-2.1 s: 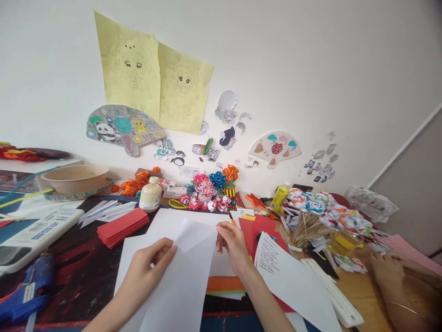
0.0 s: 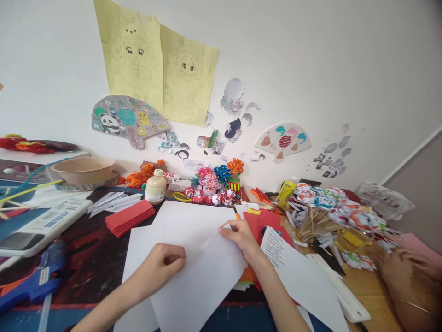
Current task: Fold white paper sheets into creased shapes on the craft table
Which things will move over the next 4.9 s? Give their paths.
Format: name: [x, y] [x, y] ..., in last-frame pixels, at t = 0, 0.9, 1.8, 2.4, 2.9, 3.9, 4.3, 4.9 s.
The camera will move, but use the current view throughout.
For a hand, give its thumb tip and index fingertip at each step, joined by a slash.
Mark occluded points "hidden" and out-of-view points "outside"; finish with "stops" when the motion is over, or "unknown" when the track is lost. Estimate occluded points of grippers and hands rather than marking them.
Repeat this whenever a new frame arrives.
creased white paper sheet: [195, 279] [194, 284] [193, 299] [204, 285] [202, 280] [172, 276] [174, 271] [182, 282]
left hand: [181, 259]/[173, 269] [175, 244]/[175, 255] [181, 258]/[183, 263] [169, 252]/[167, 260] [162, 237]/[164, 242] [172, 243]/[168, 251] [171, 242]/[167, 251] [183, 251]/[181, 260]
right hand: [219, 230]/[219, 232] [207, 259]/[203, 258] [204, 264]/[202, 266] [212, 255]/[211, 257] [211, 256]/[210, 258] [218, 251]/[218, 255] [213, 235]/[208, 240] [207, 248]/[207, 249]

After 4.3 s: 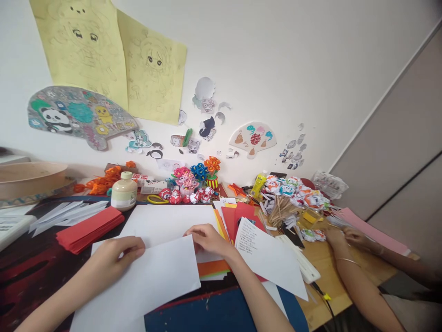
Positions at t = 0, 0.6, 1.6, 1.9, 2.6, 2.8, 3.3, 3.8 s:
creased white paper sheet: [148, 277] [157, 286] [161, 253] [168, 251] [169, 239] [169, 243] [176, 235] [168, 237]
left hand: [144, 248]/[140, 258] [157, 254]/[156, 264] [146, 237]/[144, 230] [162, 253]/[163, 232] [148, 232]/[145, 216] [140, 232]/[150, 220] [154, 249]/[160, 228] [156, 242]/[159, 227]
right hand: [189, 233]/[185, 239] [184, 247]/[184, 248] [179, 238]/[176, 249] [178, 237]/[179, 246] [190, 230]/[188, 224] [194, 229]/[189, 228] [195, 228]/[185, 227] [203, 213]/[198, 206]

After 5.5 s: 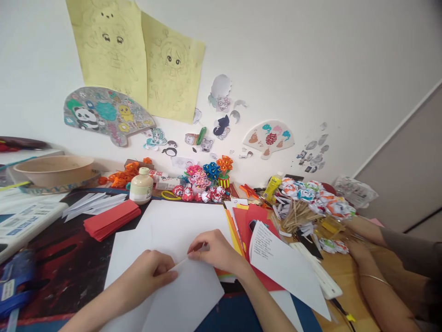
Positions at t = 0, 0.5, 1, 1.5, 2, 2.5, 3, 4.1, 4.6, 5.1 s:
creased white paper sheet: [181, 293] [183, 297] [164, 273] [168, 264] [174, 277] [180, 273] [180, 277] [182, 268] [191, 253] [190, 265]
left hand: [177, 272]/[162, 283] [175, 263]/[155, 275] [159, 240]/[148, 253] [175, 237]/[178, 238] [182, 246]/[179, 255] [171, 248]/[162, 260] [187, 249]/[178, 263] [175, 253]/[168, 263] [168, 249]/[160, 256] [166, 233]/[163, 245]
right hand: [188, 256]/[188, 256] [192, 254]/[192, 257] [204, 239]/[205, 242] [204, 232]/[203, 236] [199, 235]/[199, 239] [206, 230]/[210, 236] [191, 241]/[194, 244] [205, 234]/[222, 234] [219, 216]/[233, 224] unknown

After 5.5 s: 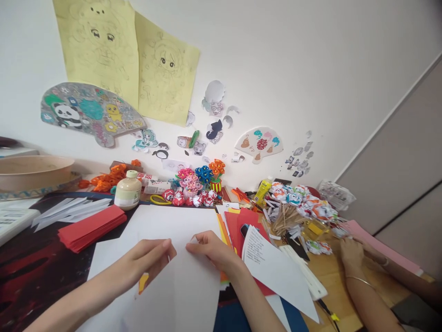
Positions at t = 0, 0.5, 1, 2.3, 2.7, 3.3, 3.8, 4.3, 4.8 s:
creased white paper sheet: [178, 289] [174, 294] [175, 268] [163, 292] [146, 242] [162, 241] [174, 248] [162, 261] [149, 294]
left hand: [175, 244]/[171, 269] [175, 262]/[163, 273] [159, 249]/[144, 261] [163, 242]/[149, 257] [121, 211]/[120, 215] [136, 217]/[136, 215] [169, 265]/[180, 239] unknown
right hand: [189, 247]/[192, 253] [181, 253]/[196, 259] [212, 220]/[221, 231] [186, 265]/[186, 271] [209, 236]/[210, 245] [202, 229]/[205, 238] [203, 228]/[213, 237] [202, 229]/[202, 220] [192, 238]/[191, 243]

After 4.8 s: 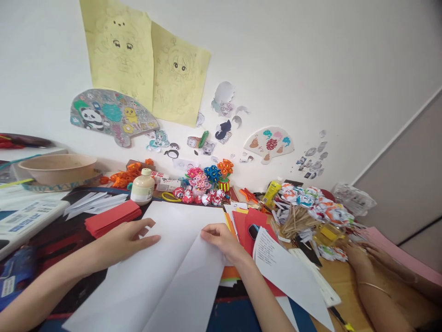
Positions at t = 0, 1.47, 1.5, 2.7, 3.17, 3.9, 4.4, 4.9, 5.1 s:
creased white paper sheet: [162, 281] [177, 299] [177, 299] [190, 257] [194, 253] [193, 255] [189, 251] [191, 253] [192, 249]
left hand: [159, 236]/[155, 228] [187, 247]/[189, 255] [188, 247]/[189, 255] [176, 215]/[168, 224] [174, 219]/[167, 227] [169, 232]/[162, 241] [170, 233]/[159, 244] [169, 236]/[156, 249] [170, 237]/[157, 249]
right hand: [202, 232]/[200, 238] [190, 250]/[189, 255] [190, 250]/[189, 255] [203, 217]/[206, 206] [203, 218]/[205, 207] [207, 226]/[203, 221] [207, 225]/[206, 233] stops

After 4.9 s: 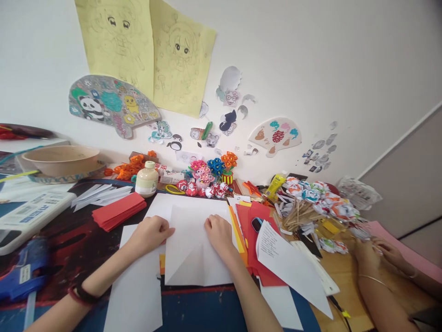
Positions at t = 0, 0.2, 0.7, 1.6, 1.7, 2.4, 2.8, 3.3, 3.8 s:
creased white paper sheet: [195, 244] [197, 241] [195, 234] [188, 236] [189, 237] [186, 240] [189, 236] stops
left hand: [174, 228]/[162, 241] [176, 230]/[163, 241] [174, 233]/[160, 244] [177, 250]/[161, 258] [174, 253]/[161, 260] [175, 254]/[160, 263] [172, 237]/[158, 249] [193, 268]/[210, 258] [186, 273]/[209, 259]

